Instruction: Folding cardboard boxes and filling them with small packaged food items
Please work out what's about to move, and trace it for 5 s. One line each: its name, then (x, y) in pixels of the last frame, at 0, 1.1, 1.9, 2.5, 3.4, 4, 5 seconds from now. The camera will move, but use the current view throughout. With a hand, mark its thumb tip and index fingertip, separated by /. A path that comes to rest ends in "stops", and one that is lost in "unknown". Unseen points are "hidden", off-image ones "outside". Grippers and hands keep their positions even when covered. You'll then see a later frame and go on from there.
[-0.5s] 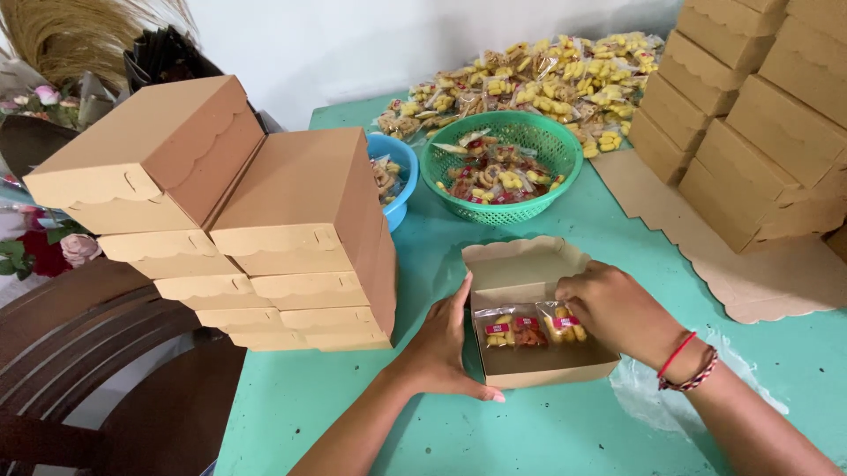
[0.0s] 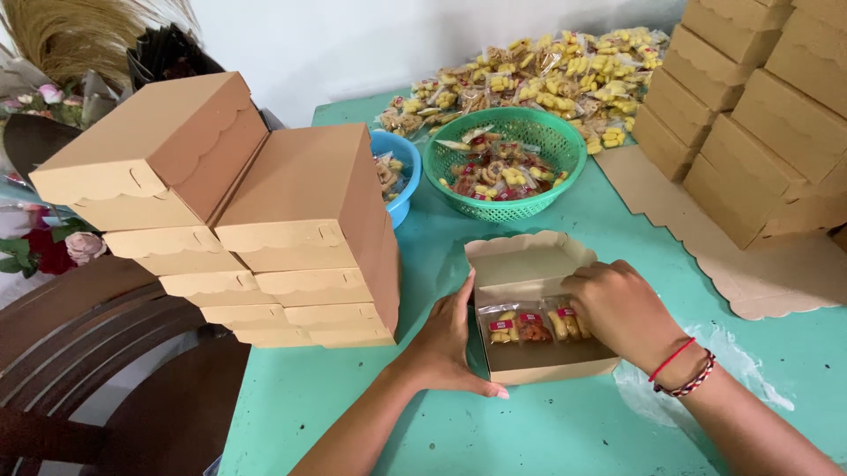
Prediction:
brown cardboard box with scalloped lid: (543, 333) (546, 351) (543, 350) (529, 316) (527, 298) stops
clear packet of yellow snacks with red label: (568, 321) (592, 358) (592, 358) (592, 358) hidden hidden hidden
left hand: (505, 398)/(469, 271) (461, 315)/(443, 259) (467, 298)/(464, 292) (452, 288)/(456, 272) (463, 303)/(457, 262) (472, 314)/(460, 260) (482, 337)/(458, 259)
right hand: (588, 301)/(577, 308) (595, 250)/(586, 249) (601, 264)/(576, 248) (589, 269)/(579, 250) (589, 282)/(561, 253) (583, 324)/(551, 246) (589, 328)/(560, 242)

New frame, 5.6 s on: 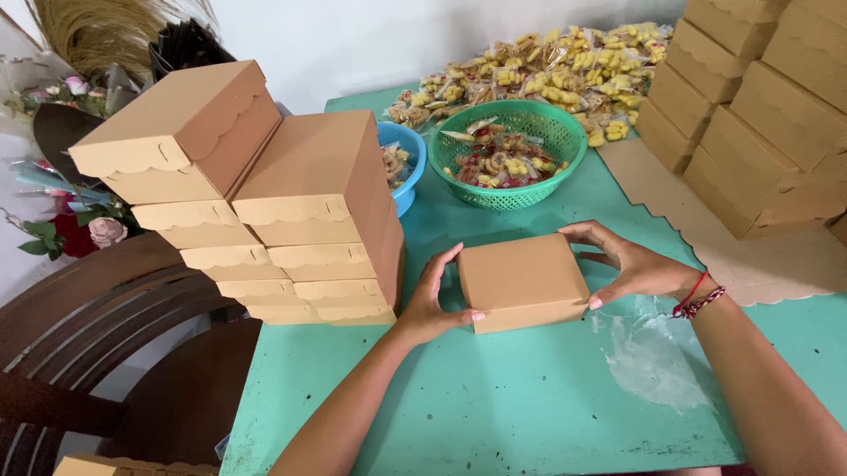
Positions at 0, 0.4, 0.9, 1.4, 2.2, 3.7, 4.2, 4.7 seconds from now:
brown cardboard box with scalloped lid: (523, 282) (523, 282) (521, 284) (522, 283) (522, 281) (517, 260) (529, 277) (509, 250)
left hand: (481, 324)/(460, 245) (482, 326)/(460, 246) (481, 327)/(462, 248) (481, 327)/(460, 247) (482, 343)/(453, 245) (484, 303)/(435, 242) (476, 298)/(478, 255) (477, 292)/(467, 244)
right hand: (581, 308)/(556, 231) (582, 310)/(556, 233) (581, 309)/(555, 234) (580, 309)/(555, 233) (581, 296)/(555, 226) (583, 262)/(554, 231) (594, 248)/(561, 225) (578, 265)/(541, 245)

